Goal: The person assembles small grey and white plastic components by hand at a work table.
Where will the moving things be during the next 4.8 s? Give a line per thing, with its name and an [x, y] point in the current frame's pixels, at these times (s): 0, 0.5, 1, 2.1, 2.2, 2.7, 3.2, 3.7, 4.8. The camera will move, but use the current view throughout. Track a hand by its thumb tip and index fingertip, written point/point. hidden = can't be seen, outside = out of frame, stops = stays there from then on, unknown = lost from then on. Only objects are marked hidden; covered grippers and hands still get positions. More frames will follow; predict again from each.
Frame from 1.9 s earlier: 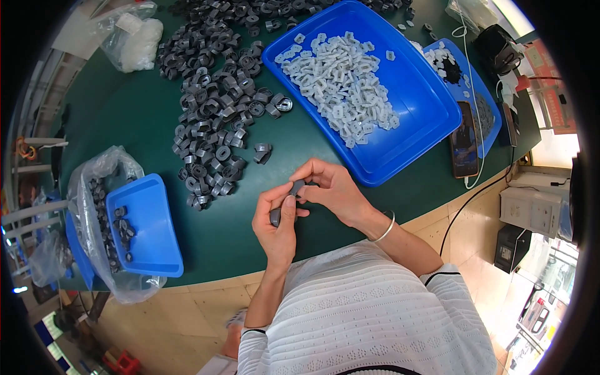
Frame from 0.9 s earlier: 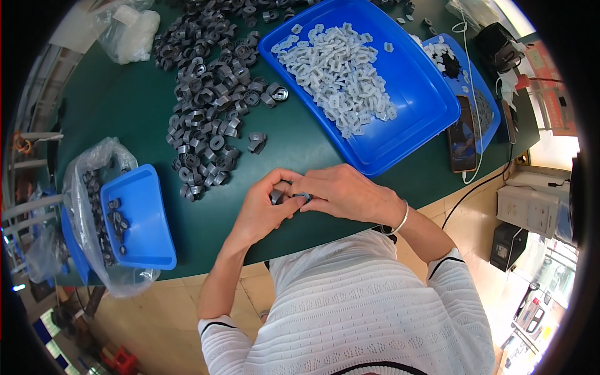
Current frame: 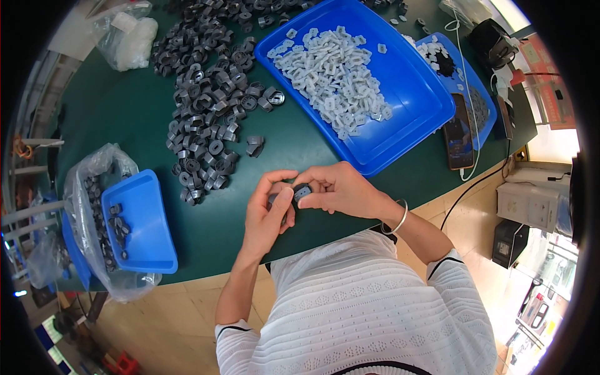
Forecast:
dark grey plastic cap: [273, 199] [269, 200] [277, 210] hidden hidden hidden hidden hidden hidden
dark grey plastic cap: [302, 193] [292, 181] [296, 192] hidden hidden hidden hidden hidden hidden
dark grey plastic cap: [253, 150] [253, 150] [253, 150] [263, 142] [264, 142] [281, 187] [294, 175] [296, 176] [297, 182]
small white plastic insert: hidden hidden hidden hidden hidden hidden [334, 162] [302, 175] hidden
left hand: [292, 190]/[294, 179] [286, 184]/[288, 183] [293, 194]/[295, 197] [264, 151]/[259, 140] [264, 150]/[260, 140] [278, 187]/[281, 177] [287, 182]/[287, 164] [292, 187]/[287, 166] [296, 194]/[290, 175]
right hand: [304, 203]/[306, 196] [302, 173]/[300, 179] [303, 200]/[300, 189] [363, 136]/[358, 130] [362, 137]/[357, 130] [363, 147]/[360, 133] [336, 169]/[332, 159] [313, 175]/[312, 174] [299, 184]/[296, 178]

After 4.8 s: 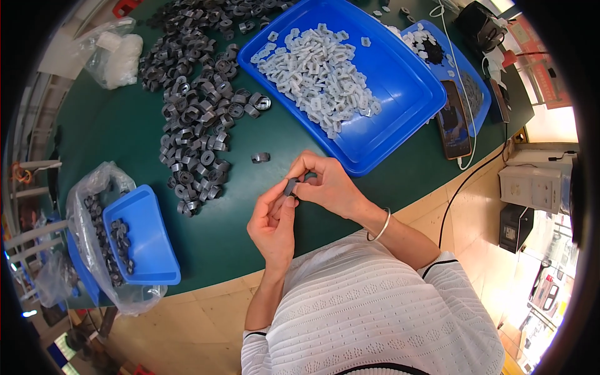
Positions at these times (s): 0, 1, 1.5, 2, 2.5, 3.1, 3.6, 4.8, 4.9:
dark grey plastic cap: [291, 187] [301, 201] [301, 201] [303, 205] [293, 196] [291, 190] hidden [288, 204] [293, 211]
dark grey plastic cap: [261, 157] [261, 157] [261, 157] [261, 157] [261, 157] [261, 157] [261, 155] [300, 182] [304, 192]
left hand: [290, 199]/[282, 181] [302, 204]/[292, 193] [301, 203]/[290, 196] [305, 205]/[292, 198] [290, 198]/[291, 193] [286, 194]/[282, 195] [263, 161]/[255, 152] [294, 180]/[297, 170] [297, 185]/[303, 177]
right hand: [292, 189]/[288, 183] [309, 211]/[305, 196] [308, 212]/[299, 197] [308, 214]/[309, 202] [297, 203]/[303, 198] [300, 195]/[301, 186] [344, 134]/[334, 121] [323, 169]/[316, 161] [320, 171]/[313, 165]

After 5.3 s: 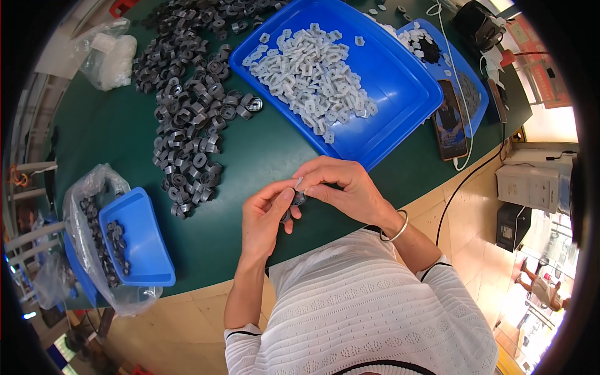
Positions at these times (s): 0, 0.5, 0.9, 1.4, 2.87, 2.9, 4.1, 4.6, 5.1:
dark grey plastic cap: [297, 198] [295, 189] [293, 185] [291, 186] [288, 212] [286, 214] [292, 205] [286, 193] [294, 188]
small white plastic insert: [299, 184] [303, 179] [296, 184] [292, 187] hidden hidden hidden [285, 193] [293, 188]
left hand: [290, 190]/[298, 182] [288, 193]/[288, 173] [289, 194]/[288, 172] [288, 195]/[286, 175] [286, 210]/[285, 199] [285, 212]/[284, 201] [293, 200]/[292, 196] [283, 193]/[283, 189] [288, 186]/[292, 176]
right hand: [309, 189]/[303, 188] [312, 177]/[310, 172] [306, 183]/[308, 180] [301, 188]/[304, 184] [297, 222]/[289, 204] [296, 223]/[288, 205] [298, 218]/[296, 205] [450, 123]/[441, 109] [450, 107]/[449, 91]

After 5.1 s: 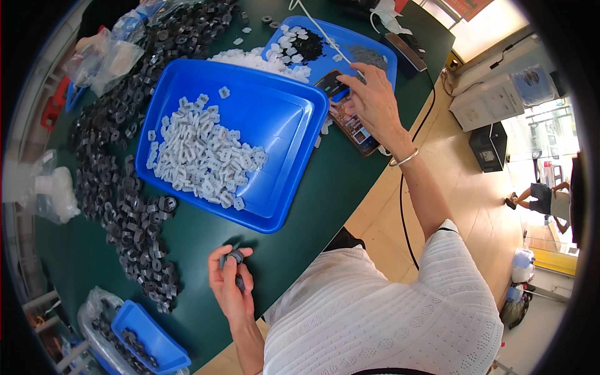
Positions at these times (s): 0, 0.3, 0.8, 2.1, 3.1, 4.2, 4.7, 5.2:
dark grey plastic cap: [240, 282] [248, 284] [233, 290] hidden hidden [209, 288] stops
dark grey plastic cap: [233, 258] [240, 252] [236, 266] hidden [191, 257] [208, 280] stops
dark grey plastic cap: hidden hidden hidden hidden [204, 244] [220, 260] stops
small white plastic insert: hidden hidden hidden hidden [220, 248] [220, 260] stops
left hand: [229, 258]/[228, 247] [244, 261]/[233, 241] [240, 270]/[237, 258] [175, 236]/[168, 228] [201, 243]/[195, 249] [218, 270]/[211, 259] stops
right hand: [353, 94]/[344, 79] [307, 160]/[286, 155] [252, 268]/[244, 265] [254, 199]/[242, 197] [224, 250]/[222, 245] [225, 258]/[229, 255] stops

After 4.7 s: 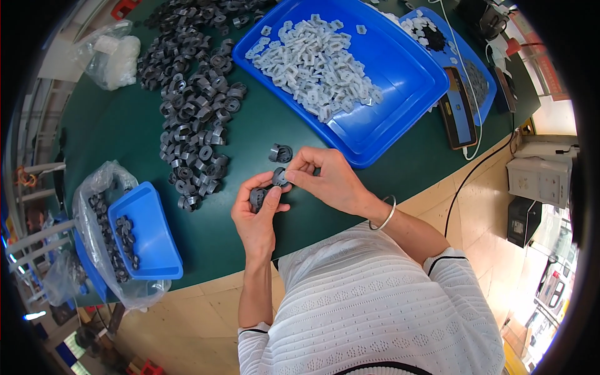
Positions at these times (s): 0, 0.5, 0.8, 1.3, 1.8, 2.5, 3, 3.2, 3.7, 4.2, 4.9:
dark grey plastic cap: [259, 195] [257, 197] [259, 197] [265, 198] [266, 200] [268, 202] [272, 199] [266, 201] [262, 206] [240, 217] hidden
dark grey plastic cap: [279, 177] [279, 179] [280, 179] [283, 176] [279, 183] [294, 197] [298, 196] [292, 190] [283, 189] [256, 204] hidden
small white plastic insert: [281, 177] [280, 179] [281, 179] [280, 181] [279, 182] [286, 186] [290, 189] [292, 190] hidden hidden hidden
left hand: [278, 187]/[269, 173] [275, 188]/[266, 173] [280, 189]/[269, 172] [285, 187]/[274, 172] [275, 190]/[270, 175] [294, 196]/[288, 192] [293, 193]/[290, 189] [287, 188]/[288, 181] [268, 187]/[278, 198] [247, 201]/[249, 203] [273, 166]/[273, 142]
right hand: [288, 176]/[293, 177] [290, 176]/[293, 177] [289, 179]/[295, 179] [282, 180]/[284, 174] [288, 194]/[277, 176] [300, 210]/[295, 194] [299, 210]/[294, 193] [295, 200]/[295, 185] [289, 191]/[290, 186] [298, 199]/[295, 188] [340, 116]/[334, 111]

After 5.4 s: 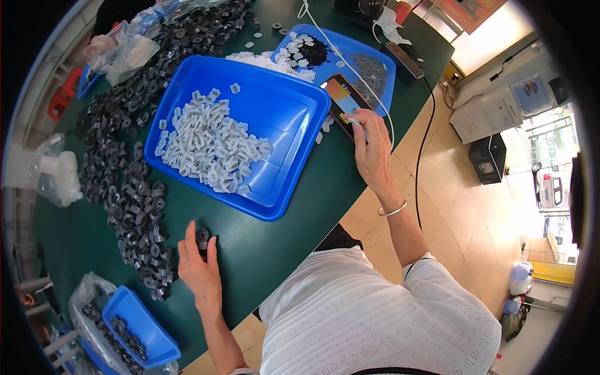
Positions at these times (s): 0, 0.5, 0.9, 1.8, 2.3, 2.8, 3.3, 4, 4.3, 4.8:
dark grey plastic cap: [201, 245] [195, 266] [216, 265] [226, 257] [227, 258] [227, 261] [226, 265] [235, 274] [235, 273] [231, 268]
small white plastic insert: [352, 119] [337, 132] [281, 184] [246, 243] [234, 255] [236, 257] [238, 261] [242, 268] [241, 267] [239, 262]
left hand: [213, 241]/[199, 230] [202, 265]/[188, 257] [220, 268]/[210, 258] [230, 261]/[227, 245] [234, 264]/[225, 249] [237, 265]/[226, 251] [237, 269]/[223, 261] [244, 269]/[238, 257] [245, 267]/[240, 258] [241, 271]/[237, 257]
right hand: [359, 124]/[354, 117] [343, 138]/[337, 131] [293, 186]/[289, 180] [254, 244]/[249, 239] [241, 251]/[246, 248] [241, 255]/[245, 251] [233, 263]/[232, 258] [252, 276]/[244, 266] [253, 274]/[245, 266] [246, 262]/[250, 258]

